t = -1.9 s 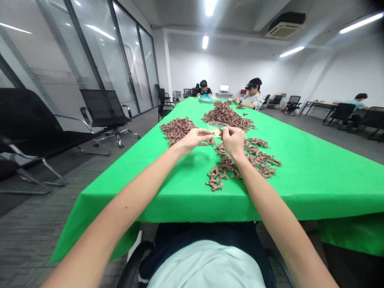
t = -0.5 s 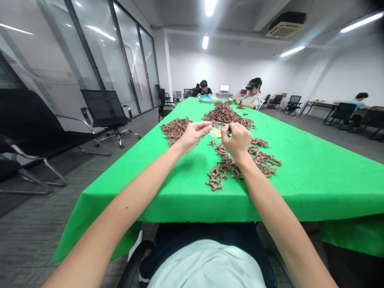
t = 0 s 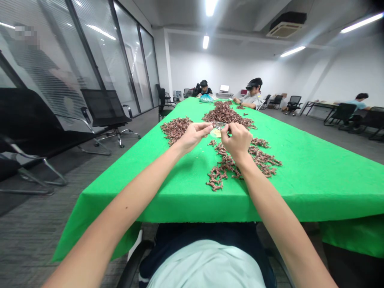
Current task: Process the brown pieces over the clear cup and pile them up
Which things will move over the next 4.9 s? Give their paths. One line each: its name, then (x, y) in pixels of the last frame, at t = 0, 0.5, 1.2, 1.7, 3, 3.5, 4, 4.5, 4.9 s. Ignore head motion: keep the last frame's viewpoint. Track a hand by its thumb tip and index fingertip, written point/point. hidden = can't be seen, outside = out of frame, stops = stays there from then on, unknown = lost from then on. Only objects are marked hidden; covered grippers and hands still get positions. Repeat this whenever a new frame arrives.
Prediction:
small brown piece: (213, 127) (213, 128) (213, 128) (213, 128) (209, 130) (176, 130) hidden hidden hidden
left hand: (214, 129)/(215, 127) (213, 131)/(214, 126) (214, 130)/(215, 128) (214, 131)/(215, 129) (212, 129)/(210, 127) (178, 130)/(176, 130) (202, 137)/(200, 134) (213, 150)/(212, 150) (209, 140)/(206, 145)
right hand: (227, 127)/(226, 133) (225, 128)/(225, 137) stops

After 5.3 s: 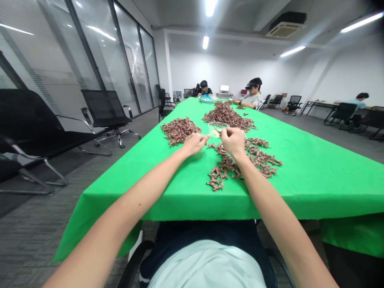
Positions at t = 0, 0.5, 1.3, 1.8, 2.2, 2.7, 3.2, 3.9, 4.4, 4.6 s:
dark metal tweezers: (221, 130) (221, 130) (220, 131) (222, 130) (223, 129) (221, 128) (217, 133) (240, 144) (260, 137) (262, 137)
small brown piece: hidden hidden hidden hidden (216, 143) (203, 139) (204, 137) (211, 138) (222, 104) (218, 105)
left hand: (211, 136)/(206, 146) (197, 159)/(203, 151) (216, 152)/(216, 149) (218, 142)/(213, 139) (221, 141)/(216, 139) (207, 139)/(204, 136) (207, 139)/(205, 137) (215, 137)/(213, 138) (224, 103)/(220, 103) (220, 105)/(217, 106)
right hand: (224, 130)/(223, 140) (224, 130)/(225, 140) (224, 131)/(225, 140) (226, 129)/(225, 138) (226, 127)/(223, 136) (217, 125)/(217, 135) (206, 133)/(209, 140) (231, 143)/(230, 147) (251, 133)/(249, 142) unknown

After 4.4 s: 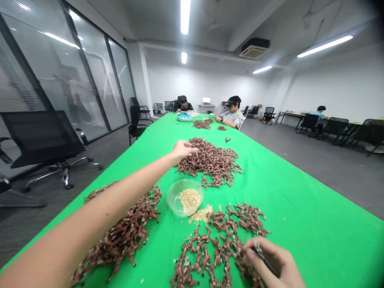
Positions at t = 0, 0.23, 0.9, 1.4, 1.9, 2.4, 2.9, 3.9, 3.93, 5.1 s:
dark metal tweezers: (265, 260) (269, 257) (278, 249) (267, 263) outside outside outside outside outside outside
loose heap of brown pieces: (221, 250) (221, 250) outside outside outside stops
left hand: (200, 150)/(194, 148) (194, 151)/(190, 151) outside outside outside outside outside outside outside outside

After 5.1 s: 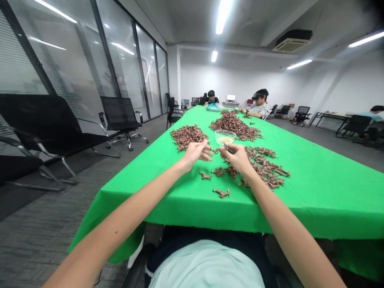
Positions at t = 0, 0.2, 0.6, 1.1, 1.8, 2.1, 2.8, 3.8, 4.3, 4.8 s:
dark metal tweezers: (229, 149) (229, 148) (226, 149) (223, 154) (224, 152) (224, 153) (223, 154) (222, 155) (225, 162) (225, 152)
left hand: (210, 140)/(210, 150) (217, 151)/(214, 151) (215, 153)/(212, 146) (214, 150)/(211, 144) (215, 148)/(214, 143) (216, 149)/(214, 144) (218, 151)/(216, 148) (217, 154)/(215, 150) (216, 155)/(215, 153) (216, 152)/(213, 146)
right hand: (219, 148)/(223, 156) (219, 148)/(223, 155) (217, 152)/(220, 154) (213, 156)/(217, 157) (223, 149)/(223, 158) (223, 150)/(223, 160) (219, 150)/(224, 161) (221, 151)/(224, 164) (219, 152)/(223, 169) (226, 147)/(230, 158)

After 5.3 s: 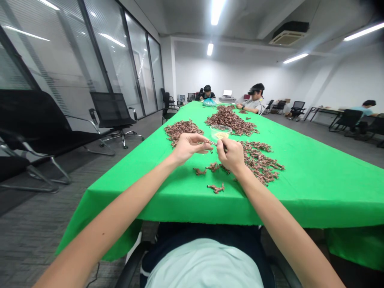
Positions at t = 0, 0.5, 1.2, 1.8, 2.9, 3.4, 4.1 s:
small brown piece: (211, 148) (211, 148) (208, 145) (204, 140) (206, 144) stops
left hand: (211, 147)/(209, 143) (212, 148)/(210, 144) (210, 144)/(209, 140) (207, 142)/(207, 132) (207, 147)/(211, 139) stops

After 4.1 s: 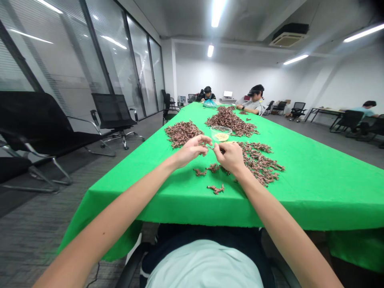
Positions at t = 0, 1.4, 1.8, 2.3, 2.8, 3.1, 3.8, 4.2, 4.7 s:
right hand: (215, 145)/(220, 157) (221, 142)/(224, 150) (221, 143)/(222, 148) (220, 143)/(223, 148) stops

